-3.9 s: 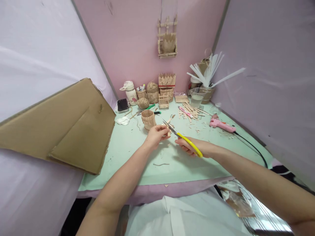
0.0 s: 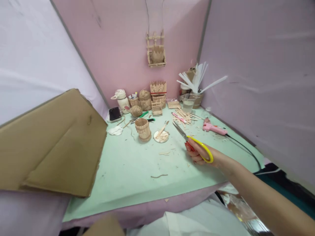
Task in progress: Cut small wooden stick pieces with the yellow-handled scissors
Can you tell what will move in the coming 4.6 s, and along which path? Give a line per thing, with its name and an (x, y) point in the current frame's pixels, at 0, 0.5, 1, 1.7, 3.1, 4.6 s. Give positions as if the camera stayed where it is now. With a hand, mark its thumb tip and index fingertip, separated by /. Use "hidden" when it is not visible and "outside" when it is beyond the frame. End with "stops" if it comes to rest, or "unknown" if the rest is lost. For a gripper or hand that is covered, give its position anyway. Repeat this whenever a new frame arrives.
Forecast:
yellow-handled scissors: (191, 140) (192, 135) (182, 118) (182, 119) (175, 128) (165, 141)
small wooden stick piece: (164, 153) (164, 153) (164, 153) (164, 153) (159, 147) (152, 132)
right hand: (187, 138)/(191, 149) (186, 134)/(190, 145) (177, 114)/(179, 124) (178, 116)/(180, 126) (169, 131)/(174, 133) (160, 144)/(165, 147)

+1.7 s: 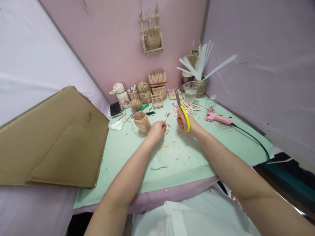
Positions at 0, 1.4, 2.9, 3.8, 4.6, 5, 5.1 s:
yellow-handled scissors: (182, 110) (173, 121) (164, 134) (164, 135) (167, 138) (164, 142) (162, 142)
small wooden stick piece: (165, 146) (158, 141) (150, 125) (150, 127) (150, 131) (147, 137) (146, 138)
left hand: (164, 127)/(167, 128) (159, 142)/(159, 143) (152, 130)/(150, 127) (151, 131)/(152, 129) (149, 136)/(152, 134) (145, 143)/(149, 140) (144, 143)/(149, 140)
right hand: (177, 107)/(180, 118) (167, 124)/(174, 126) (158, 137)/(164, 140) (160, 140)/(164, 141) (163, 143)/(170, 144) (162, 148)/(169, 148) (161, 149)/(169, 148)

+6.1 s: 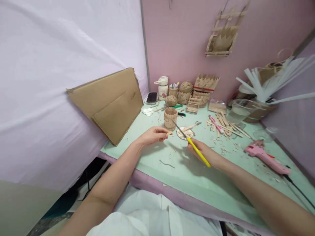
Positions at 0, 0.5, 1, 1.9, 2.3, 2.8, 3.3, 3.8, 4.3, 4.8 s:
yellow-handled scissors: (190, 142) (192, 141) (187, 145) (188, 144) (187, 145) (186, 145) (187, 146) (192, 145) (187, 148) (187, 149)
small wooden stick piece: (170, 133) (175, 133) (170, 135) (167, 133) (172, 135) (175, 138) (175, 139) (174, 136) (174, 138) (174, 139)
left hand: (170, 136)/(172, 135) (175, 138)/(177, 136) (172, 136)/(174, 136) (170, 136)/(170, 132) (175, 137)/(174, 137) (178, 141)/(176, 138) (178, 140)/(176, 138) (175, 141)/(175, 138) (174, 143)/(175, 141) (174, 143)/(174, 142)
right hand: (185, 144)/(192, 149) (187, 146)/(193, 148) (184, 151)/(191, 149) (185, 149)/(190, 147) (185, 150)/(190, 147) (183, 152)/(189, 148) (183, 152)/(189, 150) (187, 151)/(193, 151) (183, 155)/(190, 150) (185, 154)/(189, 152)

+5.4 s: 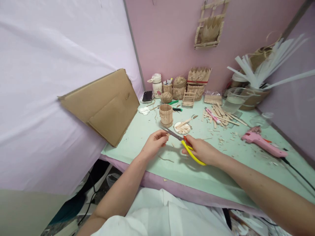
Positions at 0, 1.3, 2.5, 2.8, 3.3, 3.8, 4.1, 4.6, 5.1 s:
yellow-handled scissors: (184, 143) (185, 143) (197, 131) (194, 133) (195, 131) (186, 141) (185, 141) stops
small wooden stick piece: (168, 134) (169, 136) (184, 146) (186, 156) (185, 150) (171, 135) (168, 135) stops
left hand: (169, 138)/(170, 136) (170, 139)/(171, 137) (185, 150)/(185, 151) (185, 159)/(186, 159) (185, 154)/(186, 151) (171, 138)/(171, 138) (168, 136)/(169, 135) (166, 138)/(169, 136) (168, 137)/(170, 137)
right hand: (182, 149)/(188, 146) (184, 148)/(188, 148) (185, 147)/(193, 140) (189, 155)/(191, 145) (186, 144)/(191, 141) (183, 148)/(191, 143) (183, 148)/(189, 143) stops

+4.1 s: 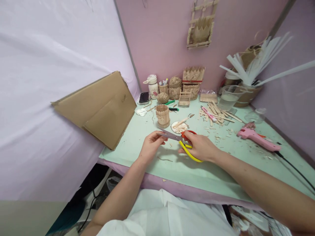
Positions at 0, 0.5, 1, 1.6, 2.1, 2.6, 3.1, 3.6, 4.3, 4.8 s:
yellow-handled scissors: (182, 141) (182, 143) (182, 143) (183, 143) (185, 138) (184, 139) (185, 138) (194, 136) stops
small wooden stick piece: (165, 136) (164, 136) (163, 136) (163, 136) (164, 136) (163, 135) (167, 129) (180, 124) (180, 126) (179, 127)
left hand: (165, 137)/(166, 135) (163, 138)/(166, 136) (165, 138)/(167, 138) (164, 139)/(165, 138) (165, 137)/(166, 136) (165, 135)/(164, 135) (170, 129)/(168, 129) (183, 123)/(179, 125) (184, 126)/(182, 128) (183, 128)/(181, 130)
right hand: (180, 148)/(186, 143) (180, 148)/(186, 144) (180, 147)/(187, 145) (180, 148)/(187, 144) (182, 143)/(190, 143) (181, 144)/(189, 143) (181, 143)/(188, 144) (188, 140)/(196, 147) (188, 140)/(198, 148) (186, 137)/(198, 148)

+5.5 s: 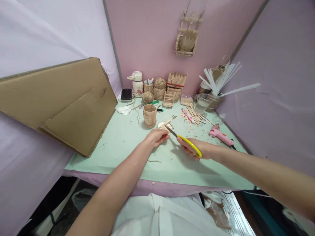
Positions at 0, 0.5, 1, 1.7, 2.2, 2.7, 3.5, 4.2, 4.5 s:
yellow-handled scissors: (182, 138) (189, 121) (163, 134) (163, 138) (163, 139) (165, 140) (165, 143) (166, 139) (164, 143)
small wooden stick piece: (168, 132) (162, 127) (149, 126) (151, 130) (151, 131) (151, 131) (149, 135) (149, 134) (147, 134)
left hand: (171, 132)/(167, 132) (164, 128)/(162, 128) (151, 128)/(149, 127) (154, 131)/(154, 130) (154, 132)/(154, 130) (153, 132)/(154, 132) (152, 138)/(153, 137) (150, 136)/(150, 135) (149, 136)/(150, 134)
right hand: (176, 137)/(186, 147) (186, 119)/(186, 130) (161, 139)/(165, 137) (160, 144)/(165, 138) (159, 145)/(165, 138) (161, 144)/(166, 142) (162, 148)/(168, 146) (162, 145)/(169, 143) (161, 148)/(167, 144)

